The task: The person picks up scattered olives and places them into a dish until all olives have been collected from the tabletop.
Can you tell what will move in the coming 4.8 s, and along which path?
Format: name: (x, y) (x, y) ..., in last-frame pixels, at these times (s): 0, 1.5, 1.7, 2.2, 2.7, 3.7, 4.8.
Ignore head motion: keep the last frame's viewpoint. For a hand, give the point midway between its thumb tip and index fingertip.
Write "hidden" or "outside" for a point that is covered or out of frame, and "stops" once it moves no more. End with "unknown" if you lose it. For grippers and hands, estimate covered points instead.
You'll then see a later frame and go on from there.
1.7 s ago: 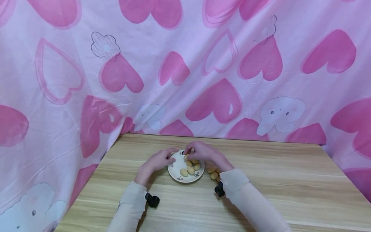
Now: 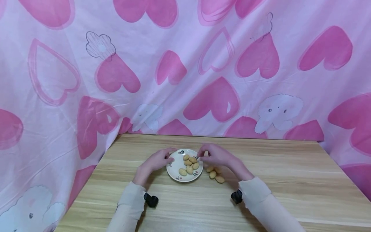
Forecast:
small oval tan olive: (210, 169) (210, 169) (210, 169) (206, 166) (200, 165) (184, 164) (182, 164)
right hand: (200, 159) (211, 170) (210, 169) (207, 167) (200, 165) (185, 165) (184, 164)

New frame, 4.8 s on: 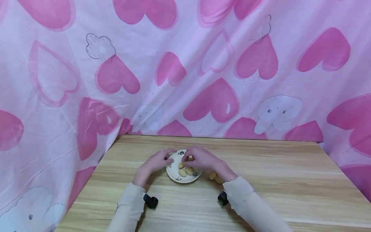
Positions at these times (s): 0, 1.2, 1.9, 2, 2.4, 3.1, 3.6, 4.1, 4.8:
small oval tan olive: (212, 175) (212, 175) (212, 176) (212, 176) (212, 175) (200, 169) (191, 164) (186, 161) (180, 159)
right hand: (184, 164) (206, 169) (211, 177) (211, 177) (212, 177) (200, 169) (191, 164) (185, 162) (179, 160)

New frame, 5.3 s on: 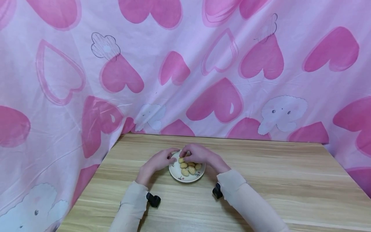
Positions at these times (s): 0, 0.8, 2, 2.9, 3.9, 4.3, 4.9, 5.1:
small oval tan olive: (220, 172) (220, 172) (220, 172) (219, 171) (200, 166) (191, 165) (183, 164) (181, 164)
right hand: (182, 160) (196, 160) (215, 169) (219, 173) (199, 167) (191, 166) (182, 166) (180, 165)

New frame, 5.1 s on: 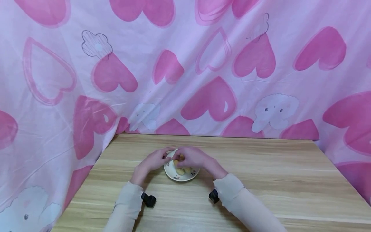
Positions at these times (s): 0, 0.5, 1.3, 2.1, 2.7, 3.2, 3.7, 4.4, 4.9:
small oval tan olive: (218, 179) (218, 179) (218, 179) (218, 179) (218, 179) (217, 178) (215, 177) (198, 172) (188, 170)
right hand: (175, 165) (173, 165) (179, 165) (196, 168) (209, 173) (215, 180) (214, 181) (196, 174) (186, 173)

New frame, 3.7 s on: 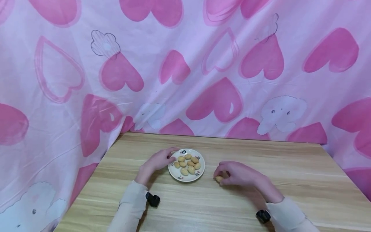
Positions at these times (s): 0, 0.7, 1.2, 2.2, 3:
small oval tan olive: (220, 179) (202, 173) (192, 171) (179, 170) (179, 171)
right hand: (218, 183) (201, 175) (190, 174) (177, 174) (188, 169)

